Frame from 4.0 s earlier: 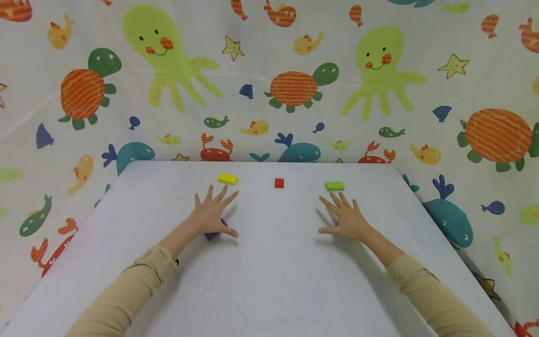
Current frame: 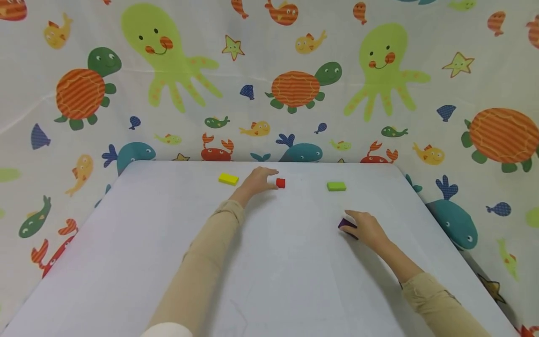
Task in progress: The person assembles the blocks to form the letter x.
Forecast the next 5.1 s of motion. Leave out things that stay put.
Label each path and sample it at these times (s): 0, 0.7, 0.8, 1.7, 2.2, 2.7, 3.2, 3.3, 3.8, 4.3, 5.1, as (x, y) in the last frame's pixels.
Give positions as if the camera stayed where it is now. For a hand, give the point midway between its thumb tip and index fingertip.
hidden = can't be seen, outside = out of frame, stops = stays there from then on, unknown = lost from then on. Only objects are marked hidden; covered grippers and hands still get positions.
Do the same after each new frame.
small red block: (280, 183) (280, 183) (279, 183) (282, 185) (281, 183) (283, 191) (280, 199) (279, 202) (277, 212) stops
left hand: (274, 181) (276, 183) (276, 183) (277, 185) (276, 184) (279, 192) (277, 201) (277, 204) (274, 212) stops

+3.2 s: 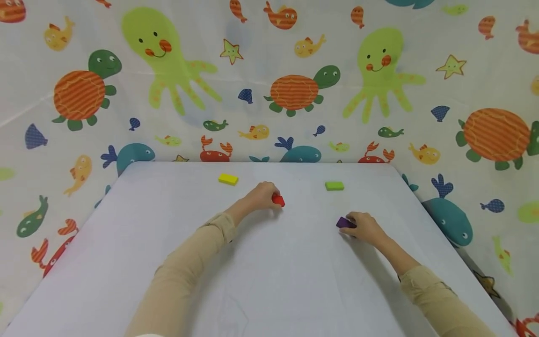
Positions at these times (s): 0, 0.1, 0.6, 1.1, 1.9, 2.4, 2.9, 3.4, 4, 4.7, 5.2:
small red block: (279, 200) (278, 203) (276, 212) stops
dark purple rectangular block: (346, 225) (346, 224) (345, 225) (345, 225) (345, 225) (343, 223) (329, 219) (315, 218) (306, 220) (294, 219) (288, 220)
left hand: (276, 202) (276, 205) (273, 213) stops
right hand: (340, 225) (340, 225) (339, 227) (340, 228) (340, 227) (339, 226) (325, 220) (310, 218) (300, 220) (288, 220) (281, 221)

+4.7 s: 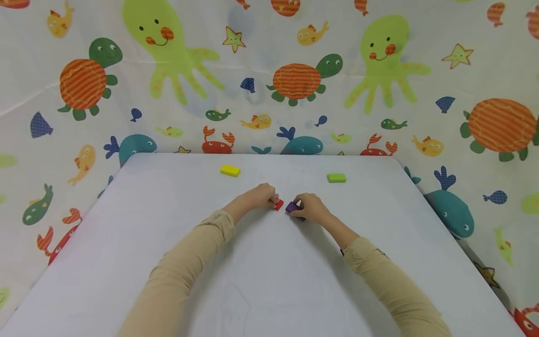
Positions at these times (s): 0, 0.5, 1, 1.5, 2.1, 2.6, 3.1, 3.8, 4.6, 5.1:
left hand: (272, 206) (271, 206) (271, 205) (271, 205) (272, 205) (273, 203) (273, 204) (274, 200) (260, 200) (252, 200)
right hand: (288, 210) (282, 211) (279, 211) (278, 211) (278, 211) (279, 211) (278, 212) (275, 209) (280, 205) (285, 207)

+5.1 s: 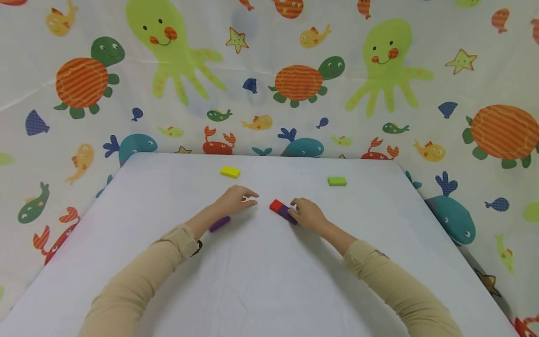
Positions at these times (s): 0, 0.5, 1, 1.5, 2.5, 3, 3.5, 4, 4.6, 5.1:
bright purple rectangular block: (220, 224) (220, 224) (220, 224) (220, 224) (218, 219) (218, 219) (219, 220) (228, 218) (249, 217) (253, 217)
left hand: (252, 201) (240, 205) (228, 203) (217, 209) (214, 218) (212, 220) (213, 222) (222, 221) (243, 219) (246, 220)
right hand: (285, 210) (286, 210) (284, 212) (277, 215) (277, 218) (276, 219) (276, 218) stops

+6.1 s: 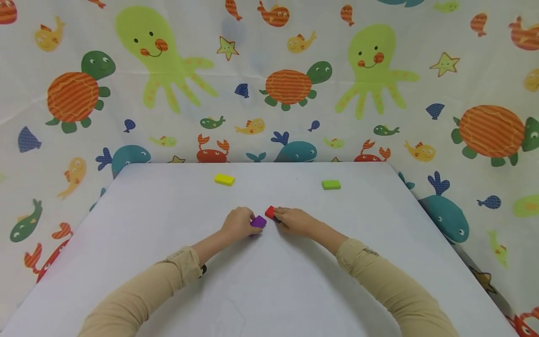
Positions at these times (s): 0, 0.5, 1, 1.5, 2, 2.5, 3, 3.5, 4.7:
left hand: (253, 228) (257, 226) (259, 227) (261, 226) (261, 224) (261, 225) (261, 226) (261, 225) (262, 217)

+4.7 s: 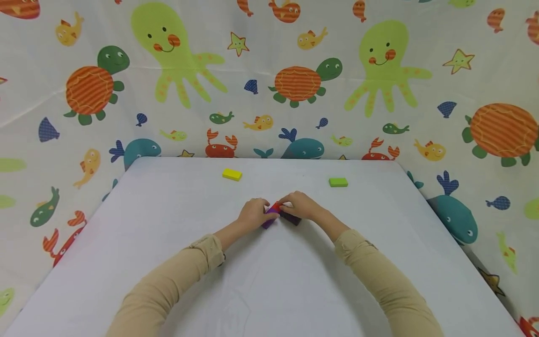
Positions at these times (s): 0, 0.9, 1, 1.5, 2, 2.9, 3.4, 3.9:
right hand: (274, 207) (287, 199) (288, 198) (293, 194) (309, 184) (328, 175) (333, 178) (333, 182)

